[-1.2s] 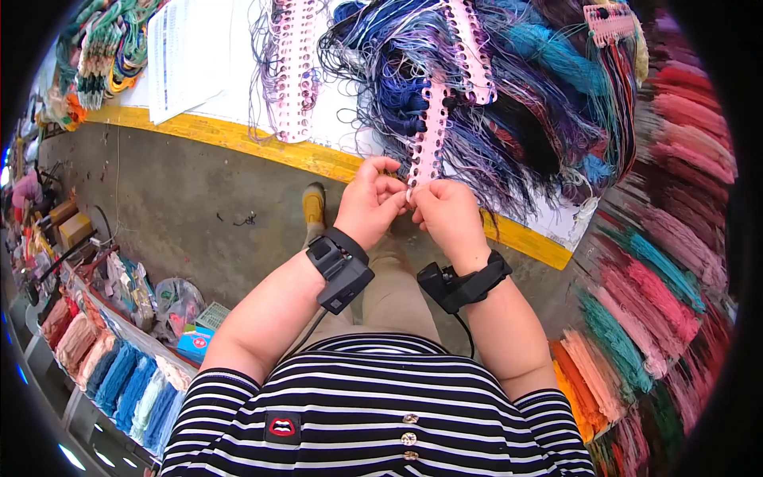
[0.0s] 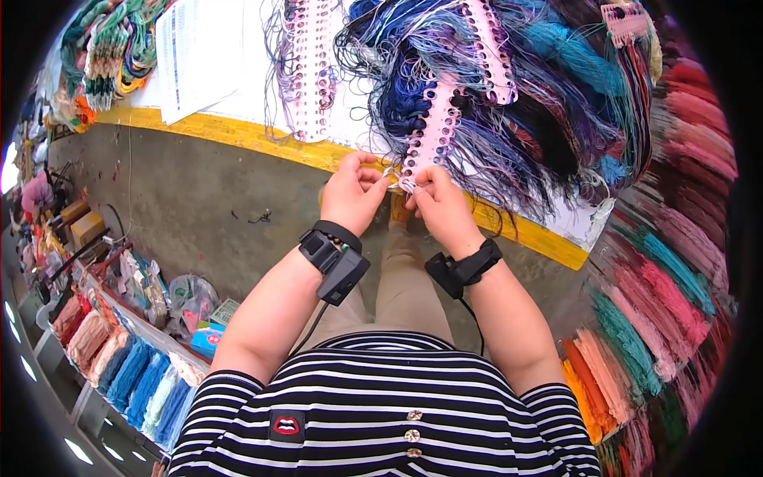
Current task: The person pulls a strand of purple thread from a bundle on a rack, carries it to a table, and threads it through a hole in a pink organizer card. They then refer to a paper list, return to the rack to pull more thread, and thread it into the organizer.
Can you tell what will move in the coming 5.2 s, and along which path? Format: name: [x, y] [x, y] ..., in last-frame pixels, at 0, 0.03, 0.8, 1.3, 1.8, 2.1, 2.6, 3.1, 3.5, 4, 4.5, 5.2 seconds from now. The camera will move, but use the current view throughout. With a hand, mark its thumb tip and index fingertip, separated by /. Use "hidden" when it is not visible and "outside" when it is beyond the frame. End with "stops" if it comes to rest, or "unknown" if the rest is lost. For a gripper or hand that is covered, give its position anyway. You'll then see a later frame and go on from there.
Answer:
pink organizer card with threads: [433, 131] [433, 131] [445, 140] [445, 153] [435, 240] outside hidden hidden hidden outside outside outside
light purple thread strand: [399, 180] [399, 180] [426, 209] [359, 210] [314, 219] hidden hidden hidden hidden hidden hidden hidden
left hand: [384, 183]/[371, 161] [385, 183]/[371, 161] [426, 216]/[426, 170] [297, 199]/[307, 191] [189, 228]/[189, 219] [214, 220]/[212, 196] unknown
right hand: [420, 191]/[419, 182] [420, 191]/[419, 182] [452, 186]/[455, 181] [446, 196]/[449, 206] [468, 326]/[473, 317] outside unknown

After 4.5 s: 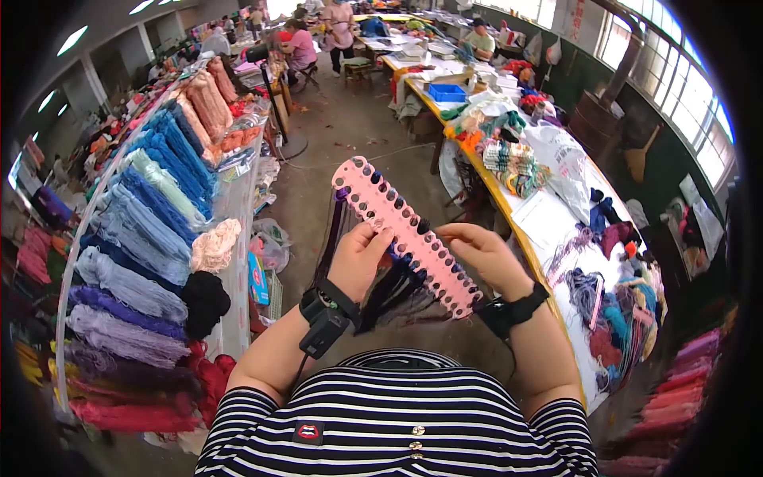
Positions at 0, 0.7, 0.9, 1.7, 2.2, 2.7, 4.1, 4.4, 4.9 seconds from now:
pink organizer card with threads: [403, 235] [378, 233] [373, 240] [264, 295] [193, 304] [180, 316] [142, 222] [120, 269] [158, 328]
left hand: [388, 229]/[393, 233] [346, 216]/[349, 216] [338, 224]/[340, 228] [230, 284]/[234, 284] [173, 299]/[176, 299] [170, 315]/[175, 315] [210, 391]/[212, 387] [215, 395]/[218, 393] [256, 429]/[258, 425]
right hand: [453, 245]/[442, 233] [436, 261]/[423, 258] [440, 254]/[426, 251] [371, 315]/[368, 320] [310, 311]/[309, 316] [266, 307]/[264, 299] [167, 181]/[171, 183] [141, 220]/[142, 222] [162, 298]/[162, 299]

